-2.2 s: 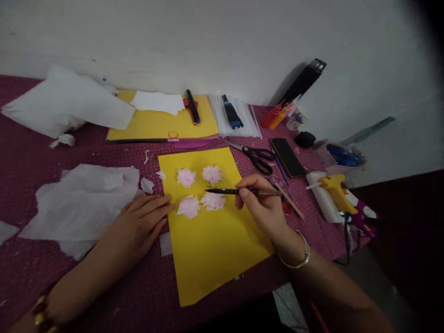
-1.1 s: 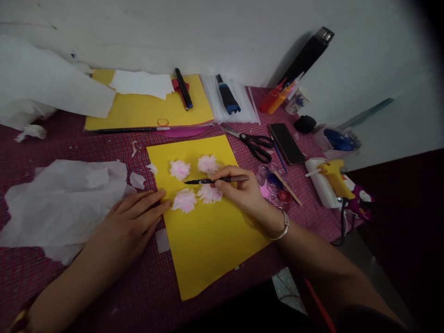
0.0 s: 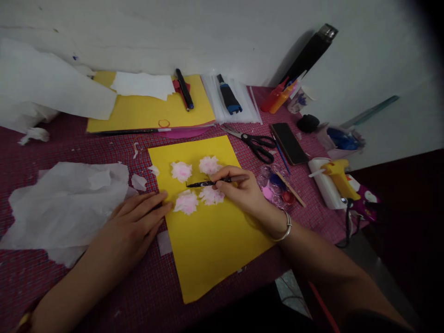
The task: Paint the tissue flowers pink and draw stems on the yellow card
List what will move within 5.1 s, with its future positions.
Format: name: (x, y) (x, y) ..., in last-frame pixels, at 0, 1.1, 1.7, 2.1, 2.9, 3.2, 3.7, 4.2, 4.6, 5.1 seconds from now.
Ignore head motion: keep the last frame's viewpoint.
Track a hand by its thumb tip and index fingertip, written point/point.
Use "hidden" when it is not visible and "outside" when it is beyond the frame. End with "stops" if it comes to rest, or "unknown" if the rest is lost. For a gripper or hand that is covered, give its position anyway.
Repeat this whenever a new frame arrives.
right hand: (216, 183)/(213, 184) (217, 182)/(215, 183) (218, 181)/(216, 181) (220, 178)/(218, 177) (219, 181)/(217, 181) (221, 177)/(220, 176) (220, 180)/(218, 179) (219, 181)/(218, 182) (217, 184)/(216, 186) (214, 185)/(211, 184)

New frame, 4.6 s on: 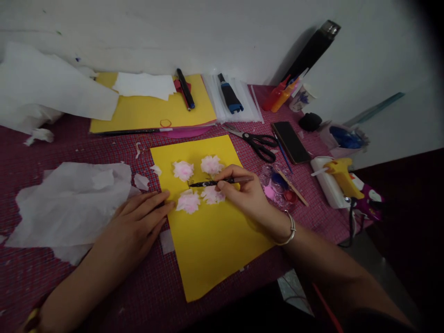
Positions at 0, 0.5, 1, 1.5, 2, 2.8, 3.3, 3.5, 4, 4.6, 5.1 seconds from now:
black and brown brush pen: (221, 182) (221, 182) (221, 185) (215, 184) (221, 185) (214, 183) (218, 185) (221, 185) (219, 184) (219, 185) (242, 174)
right hand: (218, 183)/(218, 185) (216, 184)/(213, 183) (214, 187)/(212, 188) (208, 187)/(206, 186) (214, 186)/(213, 189) (206, 186)/(206, 187) (211, 187)/(211, 188) (215, 186)/(214, 189) (212, 186)/(211, 186) (213, 186)/(211, 189) (236, 176)/(232, 172)

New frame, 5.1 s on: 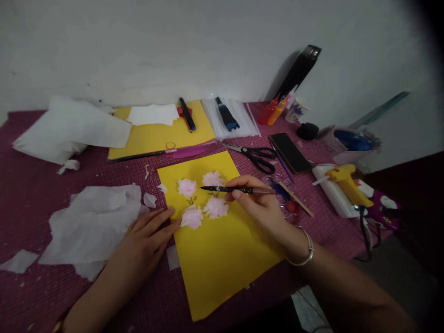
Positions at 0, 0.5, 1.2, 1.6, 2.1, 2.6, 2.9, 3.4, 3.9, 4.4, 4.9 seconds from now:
black and brown brush pen: (238, 190) (271, 229) (242, 239) (238, 236) (256, 247) (261, 242) (259, 237) (262, 242) (272, 281) (259, 324) (262, 309)
right hand: (232, 192)/(229, 188) (263, 226)/(261, 225) (236, 240)/(232, 240) (234, 239)/(228, 238) (249, 245)/(243, 247) (259, 248)/(249, 239) (259, 244)/(248, 235) (260, 248)/(251, 240) (270, 282)/(258, 276) (259, 328)/(246, 327) (263, 317)/(248, 310)

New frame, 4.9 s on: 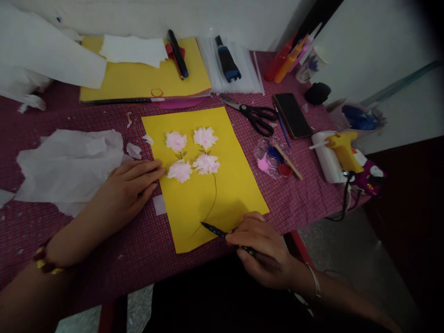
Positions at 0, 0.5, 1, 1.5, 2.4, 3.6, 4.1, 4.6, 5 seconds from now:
black and brown brush pen: (239, 243) (238, 247) (226, 264) (268, 181) (248, 161) stops
left hand: (156, 184)/(166, 171) (155, 184)/(166, 170) (155, 185)/(166, 172) (154, 186)/(166, 171) (149, 190)/(166, 170) stops
right hand: (239, 249)/(226, 243) (239, 256)/(226, 251) (228, 271)/(215, 268) (258, 182)/(254, 184) (237, 163)/(237, 164) (235, 164)/(234, 164) (234, 164)/(232, 165) (236, 163)/(235, 165) (237, 162)/(236, 163)

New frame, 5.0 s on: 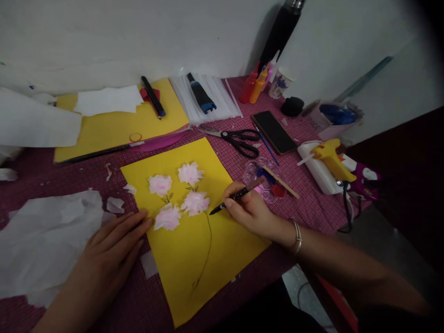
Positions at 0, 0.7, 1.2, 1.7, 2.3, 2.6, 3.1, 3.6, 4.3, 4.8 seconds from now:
right hand: (225, 201)/(225, 203) (225, 202)/(224, 205) (223, 200)/(221, 203) (228, 192)/(228, 194) (223, 200)/(224, 203) (223, 200)/(224, 204) (227, 197)/(227, 198) (226, 199)/(225, 203) (224, 199)/(225, 204) (222, 200)/(222, 202)

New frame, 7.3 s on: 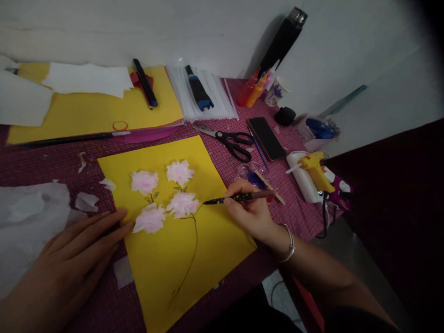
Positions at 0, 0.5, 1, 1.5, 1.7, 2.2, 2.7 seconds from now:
black and brown brush pen: (238, 198) (238, 198) (235, 202) (235, 206) (227, 217) (219, 216) (217, 217)
right hand: (226, 200)/(229, 202) (226, 199)/(228, 202) (223, 204)/(224, 207) (222, 207)/(224, 211) (213, 221)/(211, 223) (208, 220)/(204, 221) (205, 221)/(201, 220)

